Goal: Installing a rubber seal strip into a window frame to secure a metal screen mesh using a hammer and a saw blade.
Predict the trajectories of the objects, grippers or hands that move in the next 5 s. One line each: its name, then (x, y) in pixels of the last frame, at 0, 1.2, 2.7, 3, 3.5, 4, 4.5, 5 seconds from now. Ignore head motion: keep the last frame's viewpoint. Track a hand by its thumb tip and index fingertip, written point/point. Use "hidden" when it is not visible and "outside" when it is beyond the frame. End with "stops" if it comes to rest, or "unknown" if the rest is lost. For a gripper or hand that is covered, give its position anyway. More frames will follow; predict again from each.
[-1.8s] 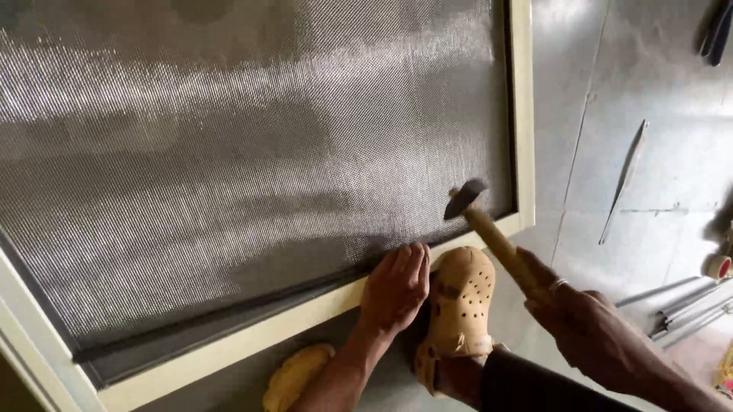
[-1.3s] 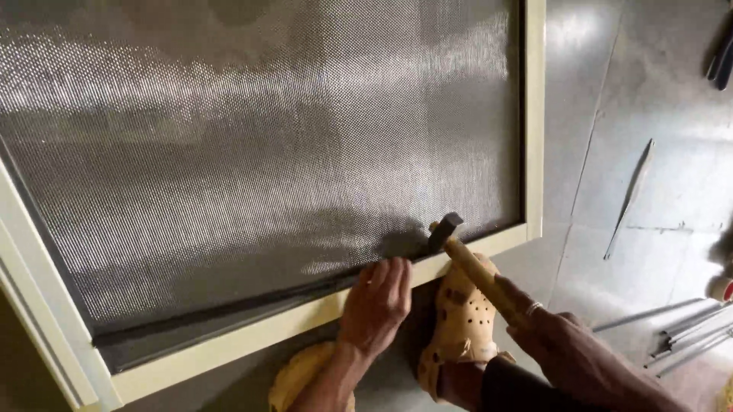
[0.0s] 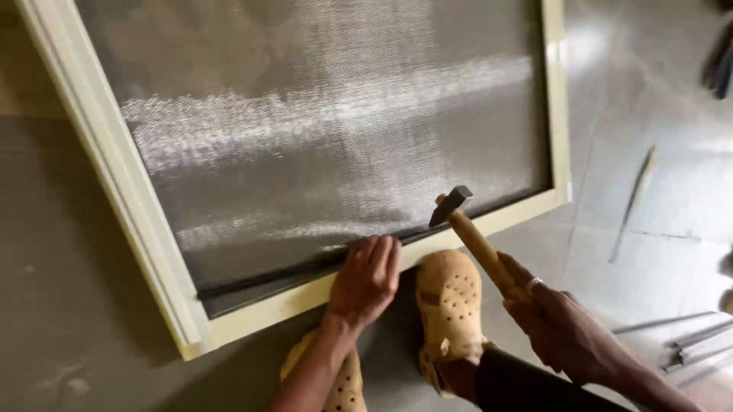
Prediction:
wooden-handled hammer: (481, 250) (491, 240) (442, 256) (441, 258) (446, 255) (418, 265) (408, 269) (412, 266)
cream window frame with metal mesh: (326, 120) (337, 120) (358, 125) (363, 119) (362, 101) (349, 114) (352, 116) (359, 122)
black rubber seal strip: (372, 247) (379, 239) (413, 233) (418, 232) (432, 217) (416, 218) stops
left hand: (389, 263)/(392, 241) (397, 256)/(396, 235) (375, 267)/(372, 249) (373, 266)/(373, 250) (350, 290)/(346, 259) (333, 295)/(326, 267) (329, 300)/(321, 276) (329, 301)/(322, 275)
right hand: (511, 303)/(513, 298) (523, 303)/(522, 257) (483, 308)/(490, 304) (471, 307)/(469, 266) (477, 317)/(480, 270) (446, 316)/(447, 273) (439, 332)/(425, 269) (449, 328)/(442, 274)

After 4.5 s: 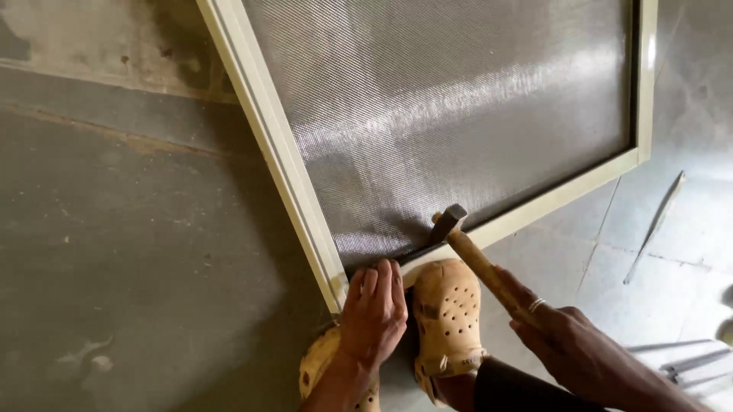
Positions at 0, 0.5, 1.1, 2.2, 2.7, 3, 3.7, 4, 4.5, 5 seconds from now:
wooden-handled hammer: (480, 264) (476, 264) (464, 262) (434, 272) (427, 268) (424, 271) (419, 259) (422, 271) (419, 263) (445, 261)
cream window frame with metal mesh: (452, 109) (465, 114) (459, 120) (455, 120) (465, 111) (465, 116) (467, 126) (464, 125) (464, 124) (458, 118)
left hand: (392, 284)/(388, 259) (397, 284)/(394, 258) (360, 272)/(299, 243) (357, 275)/(302, 208) (341, 253)/(267, 205) (340, 249)/(266, 199) (342, 246)/(284, 202) (341, 248)/(282, 203) (340, 245)/(282, 202) (373, 278)/(356, 258)
right hand: (510, 328)/(496, 266) (513, 327)/(505, 276) (505, 325)/(499, 300) (484, 328)/(474, 300) (477, 322)/(487, 327) (471, 335)/(474, 328) (470, 324)/(484, 339) (469, 326)/(476, 325) (469, 323)/(481, 337) (497, 317)/(503, 321)

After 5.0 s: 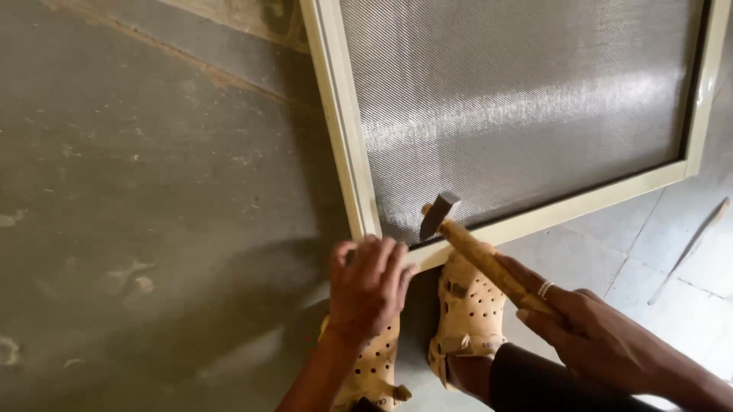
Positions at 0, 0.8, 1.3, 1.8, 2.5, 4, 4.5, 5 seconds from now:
wooden-handled hammer: (475, 253) (493, 243) (502, 250) (540, 227) (595, 238) (397, 208) (374, 208) (510, 243)
cream window frame with metal mesh: (512, 105) (495, 109) (482, 105) (484, 103) (490, 101) (486, 58) (494, 75) (471, 74)
left hand: (407, 258)/(394, 234) (406, 261)/(402, 245) (411, 267)/(407, 243) (413, 267)/(409, 242) (399, 271)/(408, 243) (330, 202)/(320, 168) (347, 199)/(229, 135) (423, 204)/(426, 180)
right hand: (527, 311)/(530, 318) (537, 309)/(536, 302) (536, 311)/(529, 275) (569, 292)/(568, 254) (618, 304)/(601, 286) (410, 248)/(410, 188) (383, 242)/(387, 186) (507, 267)/(515, 250)

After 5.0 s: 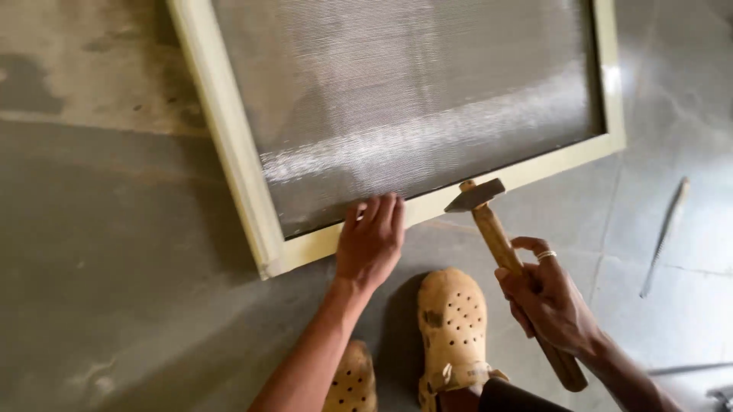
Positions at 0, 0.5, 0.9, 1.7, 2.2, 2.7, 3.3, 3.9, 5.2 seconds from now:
wooden-handled hammer: (500, 246) (502, 240) (503, 214) (524, 239) (491, 237) (510, 236) (614, 283) (581, 228) (612, 215)
left hand: (400, 221)/(398, 196) (419, 243)/(405, 212) (410, 228)/(414, 202) (410, 224)/(412, 198) (413, 223)/(412, 197) (408, 223)/(408, 197) (409, 236)/(395, 195) (498, 224)/(504, 196) (497, 221)/(502, 195)
right hand: (500, 273)/(508, 253) (509, 291)/(515, 227) (507, 271)/(511, 206) (521, 281)/(512, 265) (492, 268)/(501, 270) (502, 264)/(515, 264) (613, 321)/(617, 294) (589, 276)/(585, 223) (629, 270)/(642, 268)

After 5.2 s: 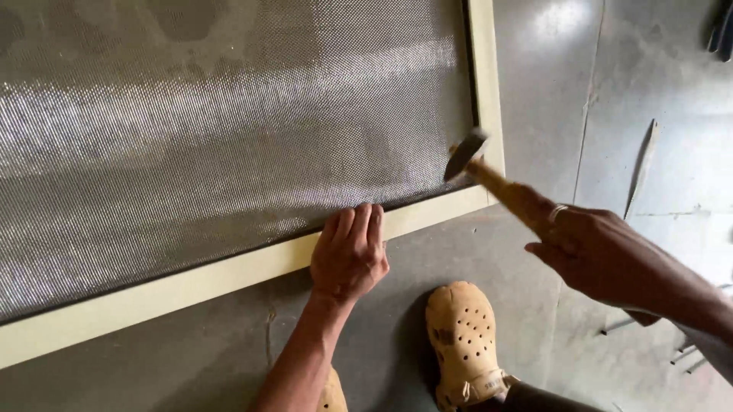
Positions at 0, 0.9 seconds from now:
wooden-handled hammer: (504, 191) (525, 192)
right hand: (528, 252)/(546, 243) (559, 249)/(581, 242)

